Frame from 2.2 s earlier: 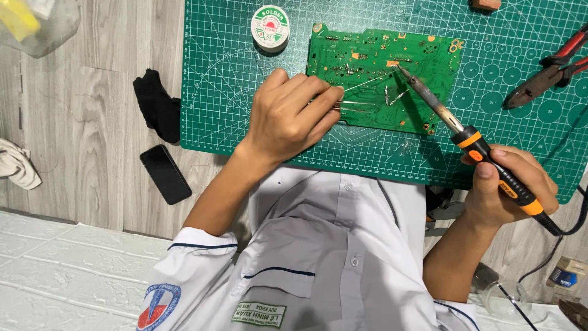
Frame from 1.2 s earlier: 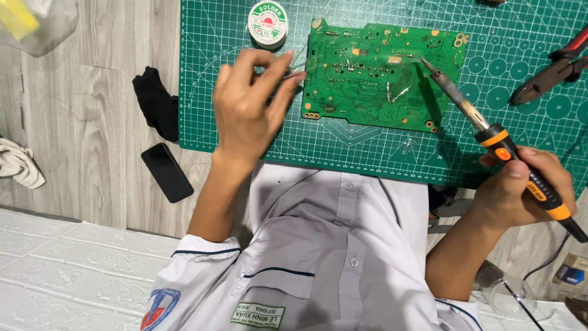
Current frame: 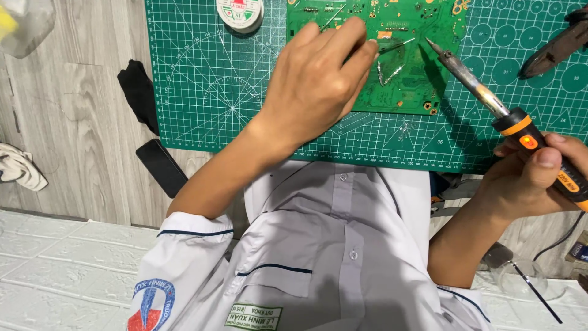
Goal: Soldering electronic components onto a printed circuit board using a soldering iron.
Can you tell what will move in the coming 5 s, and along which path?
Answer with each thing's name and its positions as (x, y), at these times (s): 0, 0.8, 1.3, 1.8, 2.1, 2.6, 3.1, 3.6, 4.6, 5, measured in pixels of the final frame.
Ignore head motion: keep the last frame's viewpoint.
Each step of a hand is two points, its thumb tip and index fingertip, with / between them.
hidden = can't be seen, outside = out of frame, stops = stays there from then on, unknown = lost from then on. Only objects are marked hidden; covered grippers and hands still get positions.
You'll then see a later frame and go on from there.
black and orange soldering iron: (515, 125) (489, 144) (497, 148) (496, 147) (498, 149) (497, 147) (505, 138) (497, 146) (525, 137) (515, 144)
metal tweezers: (380, 51) (346, 82) (344, 87) (346, 83) (339, 81) (341, 81) (338, 70) (343, 80) (341, 84) (357, 89)
V-shaped twisted tinned wire piece: (387, 78) (387, 78) (387, 78) (383, 74) (382, 75) (382, 74) (380, 73) (380, 73) (376, 77) (374, 82)
left hand: (368, 52)/(368, 45) (333, 80)/(336, 75) (332, 83)/(333, 81) (334, 79)/(335, 79) (327, 79)/(330, 74) (330, 79)/(333, 74) (329, 69)/(329, 65) (333, 78)/(335, 72) (330, 80)/(332, 78) (344, 88)/(346, 79)
right hand: (551, 156)/(560, 145) (528, 167)/(535, 160) (540, 172)/(540, 165) (539, 171)/(538, 162) (540, 173)/(539, 165) (539, 170)/(541, 163) (548, 163)/(549, 159) (541, 169)/(541, 164) (578, 163)/(568, 146) (552, 177)/(557, 152)

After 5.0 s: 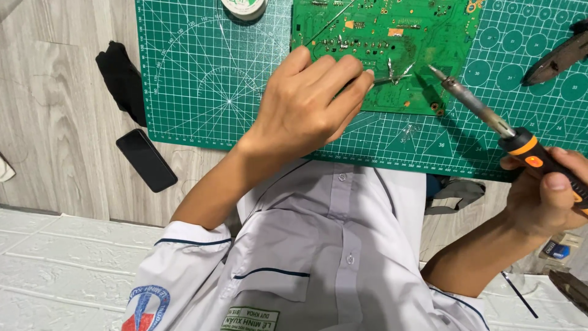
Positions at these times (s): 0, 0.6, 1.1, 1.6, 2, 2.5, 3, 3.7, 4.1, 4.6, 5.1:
black and orange soldering iron: (522, 144) (504, 138) (505, 139) (504, 139) (505, 140) (508, 140) (506, 140) (502, 140) stops
metal tweezers: (377, 82) (377, 74) (377, 74) (376, 75) (376, 75) (376, 75) (392, 64) (396, 56) (400, 59) (401, 57) (400, 50)
V-shaped twisted tinned wire piece: (396, 75) (399, 73) (399, 74) (398, 74) (398, 74) (399, 75) (405, 71) (410, 70) stops
left hand: (362, 80)/(367, 71) (362, 72)/(366, 66) (363, 69)/(366, 67) (362, 71)/(365, 67) (360, 71)/(364, 68) (360, 73)/(365, 67) (377, 61)/(385, 51) (383, 54)/(388, 48) (387, 55)/(390, 49) (387, 56)/(392, 48) (388, 54)/(395, 46)
right hand: (557, 179)/(563, 154) (530, 171)/(546, 151) (531, 172)/(545, 151) (530, 171)/(544, 150) (528, 171)/(544, 153) (535, 173)/(548, 152) (531, 172)/(546, 154) (526, 171)/(542, 157) (528, 171)/(544, 157) (523, 171)/(542, 157) (522, 168)/(539, 154)

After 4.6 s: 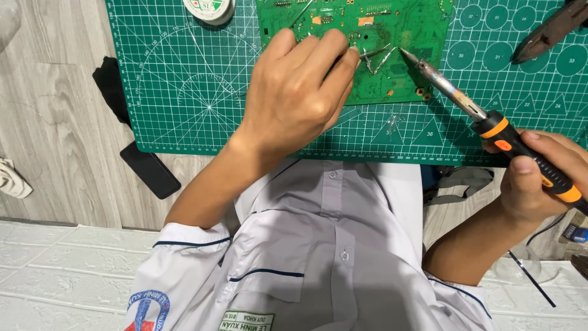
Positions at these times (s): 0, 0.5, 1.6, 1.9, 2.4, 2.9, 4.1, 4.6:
metal tweezers: (363, 56) (359, 49) (364, 48) (364, 50) (364, 47) (368, 33) (387, 40) (384, 41)
left hand: (349, 56)/(352, 48) (349, 54)/(352, 46) (354, 51)/(355, 42) (355, 52)/(354, 45) (355, 52)/(354, 41) (360, 45)/(352, 45) (361, 10)/(350, 24) (364, 15)/(352, 26)
right hand: (519, 158)/(538, 142) (516, 155)/(534, 138) (513, 161)/(531, 139) (514, 159)/(530, 140) (510, 158)/(528, 140) (509, 157)/(525, 138) stops

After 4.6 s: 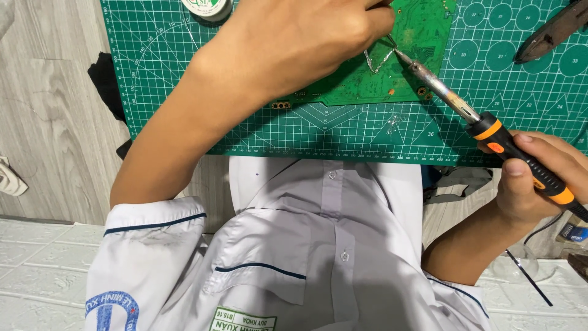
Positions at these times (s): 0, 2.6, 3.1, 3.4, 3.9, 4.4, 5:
black and orange soldering iron: (487, 129) (492, 130) (495, 128) (496, 129) (496, 129) (497, 125) (511, 126)
metal tweezers: (389, 37) hidden hidden (379, 38) (377, 33) (315, 61) (337, 47)
right hand: (508, 157)/(528, 139) (512, 161)/(532, 141) (517, 161)/(535, 141) (519, 160)/(537, 141) (519, 162)/(541, 144) (522, 162)/(544, 138) (556, 161)/(566, 141)

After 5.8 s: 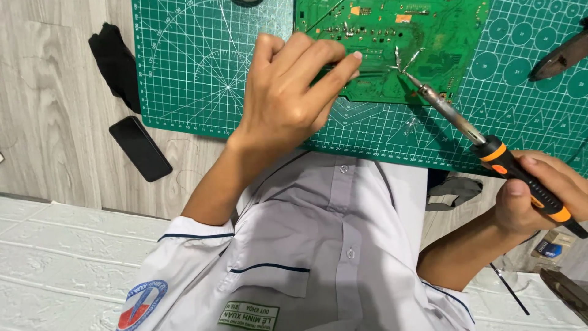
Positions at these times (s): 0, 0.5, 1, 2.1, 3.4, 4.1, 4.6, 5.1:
black and orange soldering iron: (492, 152) (491, 149) (493, 150) (492, 152) (491, 150) (495, 149) (504, 150) (509, 146)
metal tweezers: (356, 69) (357, 76) (359, 78) (361, 81) (371, 83) (370, 79) (372, 80) (373, 69)
left hand: (352, 63)/(360, 52) (354, 73)/(359, 59) (354, 73)/(361, 62) (357, 75)/(364, 64) (365, 73)/(371, 62) (358, 71)/(368, 59) (361, 74)/(371, 58) (360, 67)/(371, 51)
right hand: (512, 185)/(534, 165) (504, 175)/(529, 160) (504, 176)/(529, 164) (501, 176)/(526, 164) (502, 175)/(527, 164) (504, 176)/(531, 163) (513, 184)/(546, 167) (515, 181)/(553, 164)

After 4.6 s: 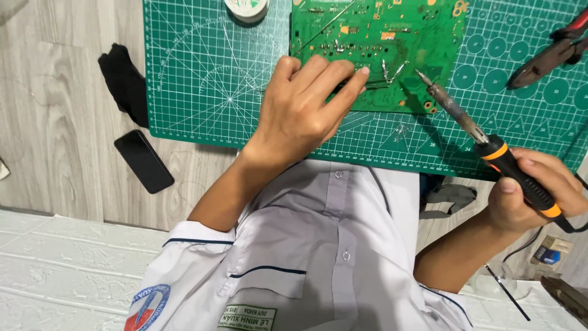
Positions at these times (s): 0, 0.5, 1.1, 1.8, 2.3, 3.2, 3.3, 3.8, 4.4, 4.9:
metal tweezers: (365, 85) (366, 75) (358, 67) (395, 82) (391, 80) (331, 102) (332, 101) (341, 110) (347, 110) (364, 88)
V-shaped twisted tinned wire piece: (390, 76) (396, 66) (410, 67) (409, 63) (407, 64) (367, 81) (369, 82) (367, 83) (374, 83) (374, 77)
left hand: (355, 80)/(363, 65) (354, 74)/(363, 58) (353, 67)/(363, 44) (387, 91)/(389, 77) (379, 90)/(386, 79) (339, 102)/(334, 93) (338, 100)/(334, 91) (337, 118)/(338, 110) (340, 114)/(342, 107) (360, 92)/(362, 81)
right hand: (504, 183)/(534, 167) (506, 180)/(541, 164) (518, 184)/(545, 164) (510, 183)/(528, 160) (509, 183)/(527, 163) (509, 183)/(529, 163) (516, 186)/(533, 167) stops

